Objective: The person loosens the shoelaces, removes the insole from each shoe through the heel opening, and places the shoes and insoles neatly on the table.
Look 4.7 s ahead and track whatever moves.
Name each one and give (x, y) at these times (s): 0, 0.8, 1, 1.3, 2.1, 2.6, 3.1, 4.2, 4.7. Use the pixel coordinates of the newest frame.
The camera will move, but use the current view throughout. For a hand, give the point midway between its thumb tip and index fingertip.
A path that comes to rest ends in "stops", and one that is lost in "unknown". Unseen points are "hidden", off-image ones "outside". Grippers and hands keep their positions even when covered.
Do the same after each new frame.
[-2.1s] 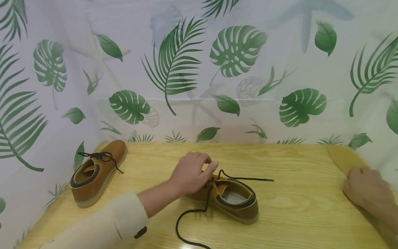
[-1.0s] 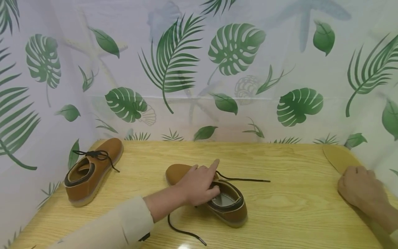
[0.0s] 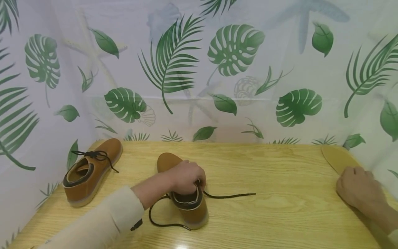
brown leather shoe with dark laces: (184, 191) (179, 188) (178, 188) (176, 188) (174, 188) (175, 187) (166, 185) (141, 177) (134, 175)
left hand: (205, 182) (211, 181) (212, 181) (210, 183) (179, 169) (174, 171) (164, 169) (141, 163) (135, 162)

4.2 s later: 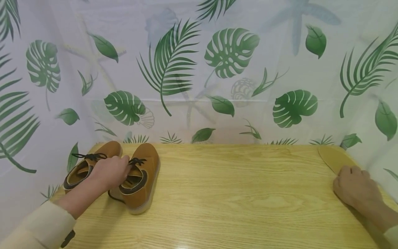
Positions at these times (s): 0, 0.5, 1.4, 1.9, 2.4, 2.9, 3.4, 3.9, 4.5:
brown leather shoe with dark laces: (91, 169) (91, 169) (95, 173) (95, 173) (96, 173) (88, 174) (91, 166) (111, 160) (139, 154)
left hand: (140, 165) (134, 163) (119, 156) (118, 161) (117, 159) (111, 159) (114, 151) (134, 145) (158, 141)
right hand: (339, 175) (339, 175) (337, 174) (339, 175) (339, 175) (339, 176) (336, 174) (329, 172) (321, 169)

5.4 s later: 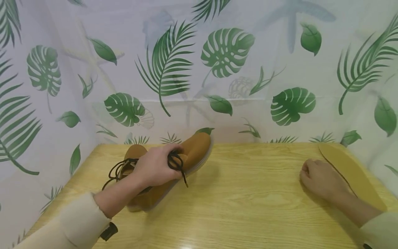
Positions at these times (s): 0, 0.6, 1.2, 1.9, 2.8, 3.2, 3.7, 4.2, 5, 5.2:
brown leather shoe with dark laces: (169, 172) (163, 187) (179, 195) (197, 201) (209, 203) (210, 203) (212, 202) (218, 203) (223, 207) (224, 207)
left hand: (190, 159) (184, 171) (199, 176) (208, 176) (198, 174) (202, 174) (204, 176) (208, 181) (208, 182) (209, 184)
right hand: (300, 168) (295, 170) (280, 172) (264, 175) (242, 177) (233, 179) (229, 185) (231, 185) (234, 181) (234, 181)

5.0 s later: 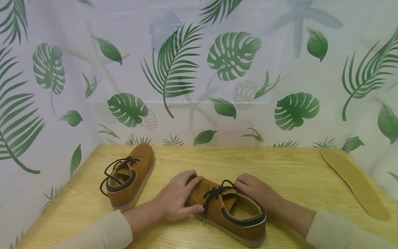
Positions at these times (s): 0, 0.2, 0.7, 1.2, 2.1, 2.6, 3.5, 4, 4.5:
right hand: (237, 184) (237, 184) (237, 186) (239, 187) (240, 187) (243, 186) (246, 190) (238, 187) unknown

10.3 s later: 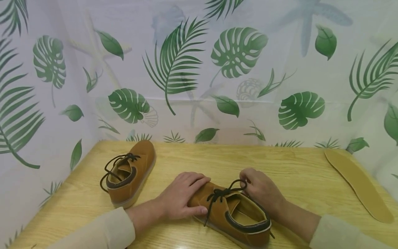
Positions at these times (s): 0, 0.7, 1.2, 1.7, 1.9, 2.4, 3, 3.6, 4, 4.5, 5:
right hand: (244, 177) (244, 182) (240, 184) unknown

